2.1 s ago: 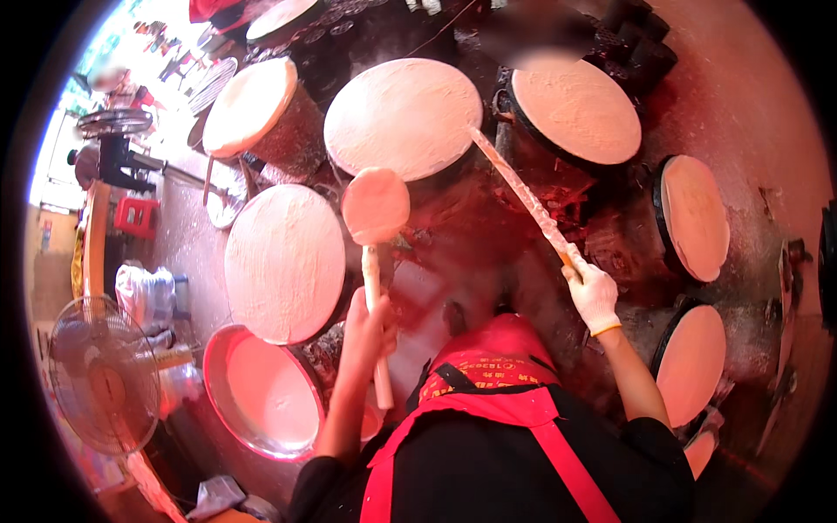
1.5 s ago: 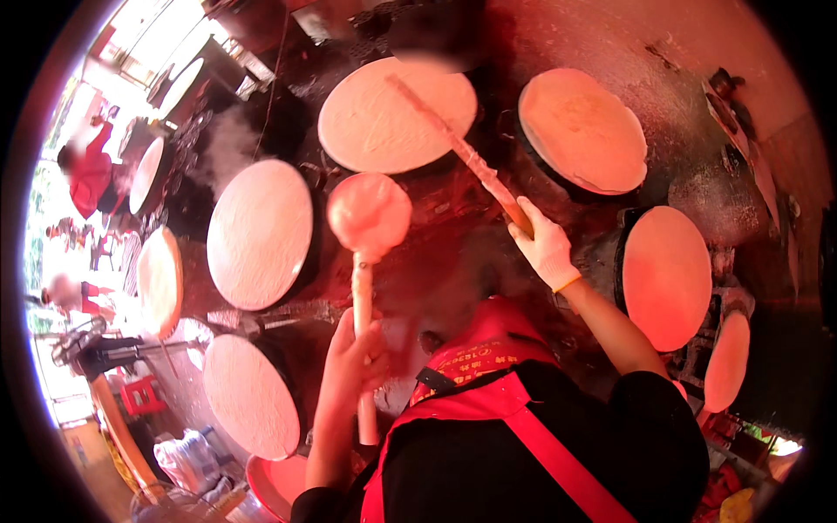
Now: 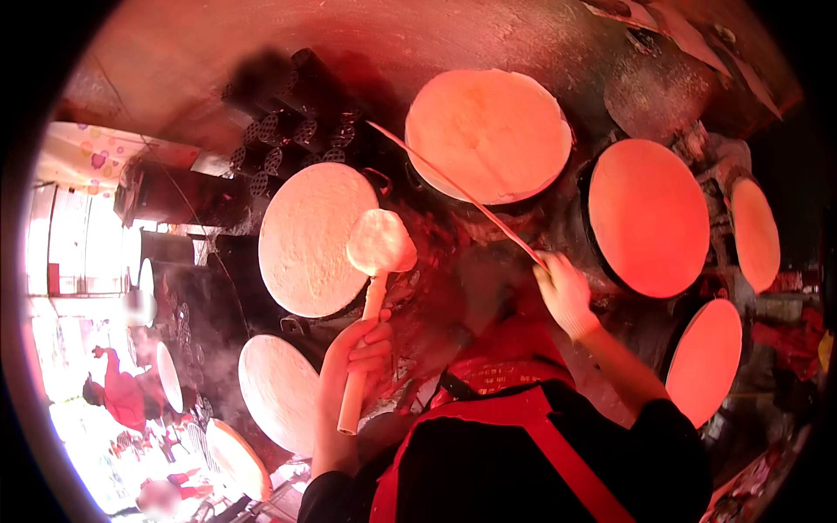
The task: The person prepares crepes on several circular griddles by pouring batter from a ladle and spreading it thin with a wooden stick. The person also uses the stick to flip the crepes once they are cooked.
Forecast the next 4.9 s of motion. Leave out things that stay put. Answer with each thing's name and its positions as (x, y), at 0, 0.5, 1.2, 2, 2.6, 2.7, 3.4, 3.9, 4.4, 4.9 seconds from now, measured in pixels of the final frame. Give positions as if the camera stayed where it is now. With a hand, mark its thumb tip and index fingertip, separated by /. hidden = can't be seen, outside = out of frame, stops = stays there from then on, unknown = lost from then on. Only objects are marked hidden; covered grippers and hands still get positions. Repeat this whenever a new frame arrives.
wooden-handled ladle: (374, 298) (359, 265) (435, 80) (502, 61) (503, 104) (499, 94) (403, 172) (362, 250) (387, 272) (411, 291)
long flat wooden stick: (468, 199) (404, 144) (823, 247) (764, 260) (570, 164) (568, 170) (520, 157) (536, 184) (557, 170) (508, 157)
thin round crepe: (488, 136) (487, 128) (781, 159) (756, 235) stops
left hand: (366, 319)/(388, 312) (353, 290)/(375, 278) (404, 87)/(436, 83) (502, 77)/(499, 82) (491, 126)/(492, 120) (484, 116)/(487, 112) (411, 187)/(412, 188) (381, 257)/(385, 253) (401, 270)/(405, 275) (429, 281)/(435, 279)
right hand: (539, 268)/(543, 261) (448, 145)/(460, 144) (825, 227)/(822, 232) (759, 270)/(755, 260) (569, 223)/(582, 198) (560, 228)/(575, 204) (515, 165)/(524, 155) (536, 187)/(541, 175) (551, 178)/(548, 161) (556, 171)/(539, 159)

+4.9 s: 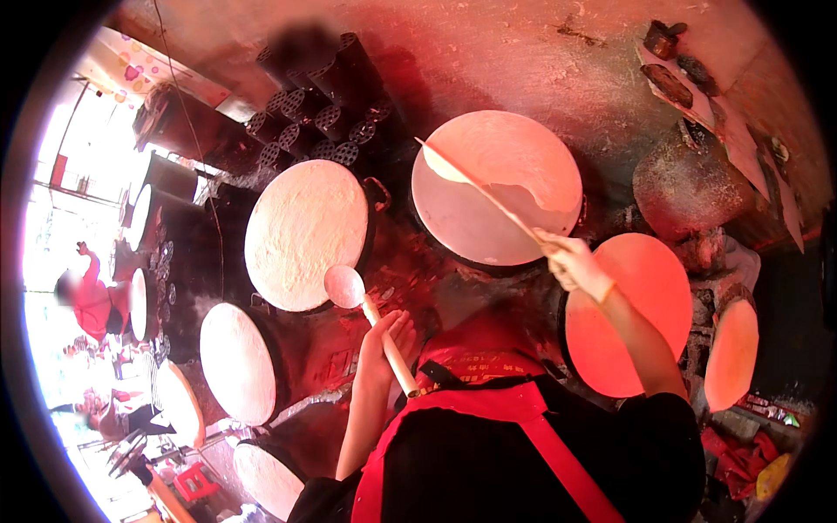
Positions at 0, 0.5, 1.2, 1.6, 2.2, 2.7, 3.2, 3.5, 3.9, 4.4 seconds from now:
wooden-handled ladle: (374, 316) (391, 348) (364, 318) (304, 339) (297, 360) (341, 363) (401, 359) (402, 351) (412, 336) (427, 277)
long flat wooden stick: (510, 216) (525, 207) (524, 255) (449, 244) (464, 277) (508, 282) (557, 253) (537, 270) (557, 274) (515, 273)
left hand: (393, 314)/(400, 311) (416, 349)/(414, 336) (384, 339)/(388, 317) (322, 358)/(327, 347) (315, 381)/(321, 367) (362, 383)/(367, 368) (422, 379)/(429, 370) (419, 371)/(422, 363) (420, 353)/(423, 348) (441, 281)/(438, 286)
right hand: (552, 246)/(541, 227) (572, 230)/(558, 221) (532, 280)/(533, 263) (443, 276)/(454, 262) (460, 287)/(471, 273) (507, 304)/(506, 288) (562, 271)/(557, 258) (536, 275)/(534, 257) (544, 288)/(549, 271) (532, 314)/(536, 296)

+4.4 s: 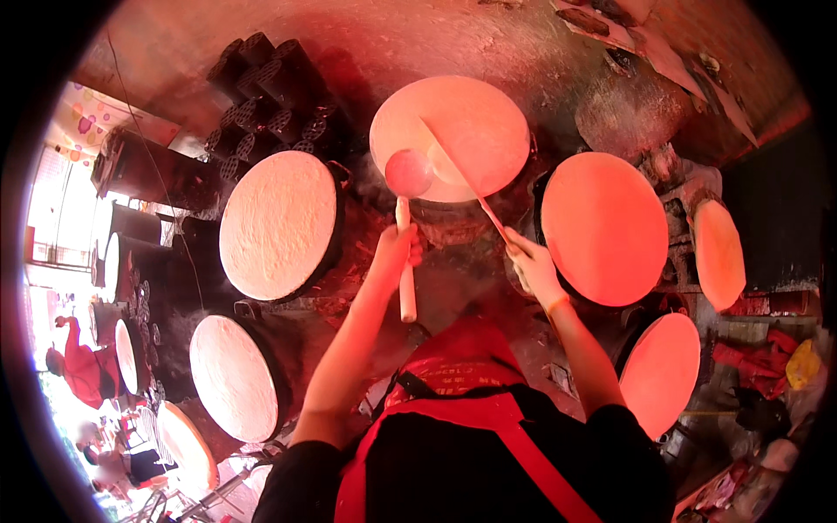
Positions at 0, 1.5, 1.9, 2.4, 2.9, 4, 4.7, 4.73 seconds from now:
wooden-handled ladle: (404, 225) (476, 193) (457, 217) (399, 340) (411, 381) (406, 366) (499, 397) (503, 405)
long flat wooden stick: (487, 209) (538, 244) (503, 252) (474, 293) (398, 405) (383, 389) (696, 384) (696, 381)
left hand: (419, 226)/(417, 231) (485, 201)/(479, 205) (461, 220)/(463, 222) (408, 342)/(409, 347) (418, 387)/(421, 382) (414, 371)/(418, 373) (493, 400)/(502, 396) (497, 408)/(506, 404)
right hand: (513, 242)/(512, 227) (540, 276)/(541, 262) (512, 289)/(519, 271) (497, 341)/(503, 317) (464, 265)/(464, 261) (449, 383)/(429, 363) (673, 411)/(672, 410) (675, 408)/(675, 407)

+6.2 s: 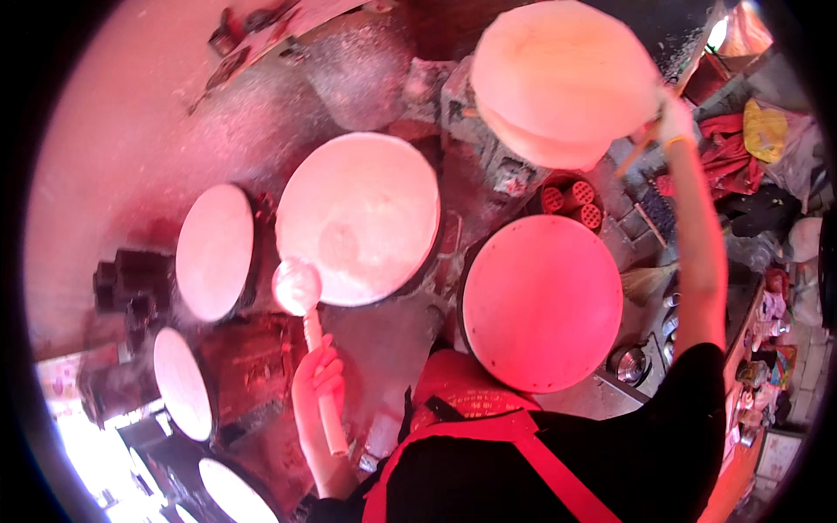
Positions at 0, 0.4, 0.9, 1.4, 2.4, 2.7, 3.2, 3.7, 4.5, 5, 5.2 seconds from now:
wooden-handled ladle: (314, 337) (312, 315) (420, 483) outside outside outside outside (577, 488) (609, 306) (482, 412) (438, 441)
long flat wooden stick: (647, 141) (624, 172) (459, 315) outside outside outside (475, 499) (610, 422) (605, 334) (593, 344) (591, 366)
thin round crepe: (565, 76) (566, 117) (558, 120) stops
left hand: (316, 349)/(331, 334) (305, 339)/(321, 323) (409, 491)/(417, 476) outside outside outside outside (591, 485)/(583, 471) (617, 315)/(609, 302) (491, 420)/(496, 424) (453, 448)/(459, 450)
right hand: (663, 89)/(661, 96) (605, 161)/(600, 165) (464, 343)/(482, 352) (461, 515)/(450, 508) outside outside (517, 489)/(501, 486) (659, 413)/(660, 404) (600, 362)/(611, 340) (598, 356)/(599, 336) (589, 374)/(593, 357)

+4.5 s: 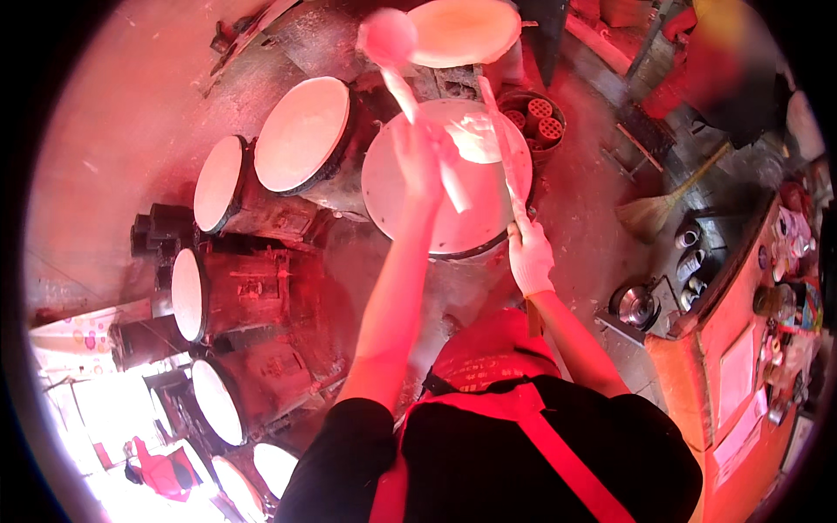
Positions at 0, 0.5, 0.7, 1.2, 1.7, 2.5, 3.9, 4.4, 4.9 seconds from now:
wooden-handled ladle: (412, 111) (343, 242) (330, 292) (343, 336) (364, 356) (391, 369) (338, 400) (330, 396) (351, 374)
long flat wooden stick: (513, 196) (493, 203) (498, 230) (505, 214) (489, 214) (484, 163) (380, 230) (442, 257) (477, 259)
left hand: (421, 116)/(423, 113) (357, 256)/(360, 259) (345, 304)/(351, 308) (353, 339)/(357, 347) (378, 351)/(383, 353) (405, 363)/(410, 363) (352, 402)/(360, 400) (341, 402)/(351, 394) (370, 384)/(374, 380)
right hand: (518, 232)/(522, 203) (499, 215)/(501, 196) (496, 238)/(501, 222) (501, 235)/(504, 214) (505, 225)/(497, 210) (506, 167)/(495, 164) (389, 242)/(383, 237) (442, 262)/(447, 247) (484, 274)/(478, 257)

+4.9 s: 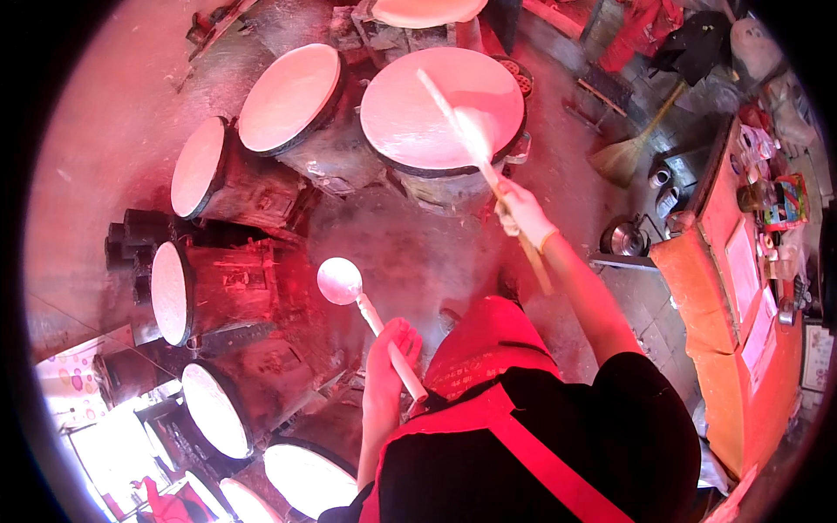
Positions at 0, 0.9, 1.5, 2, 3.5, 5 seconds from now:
wooden-handled ladle: (371, 318) (421, 259) (436, 237) (436, 162) (249, 231) (196, 113)
long flat wooden stick: (487, 173) (531, 127) (515, 146) (507, 159) (322, 39) outside
thin round crepe: (289, 97) (289, 97) (289, 97) (289, 97) (289, 97) outside
left hand: (395, 324)/(398, 323) (433, 266)/(444, 262) (444, 248)/(448, 254) (449, 166)/(447, 171) (250, 241)/(258, 234) (188, 125)/(193, 116)
right hand: (497, 183)/(486, 173) (534, 146)/(524, 135) (517, 143)/(512, 133) (523, 192)/(518, 181) (357, 54)/(364, 55) outside

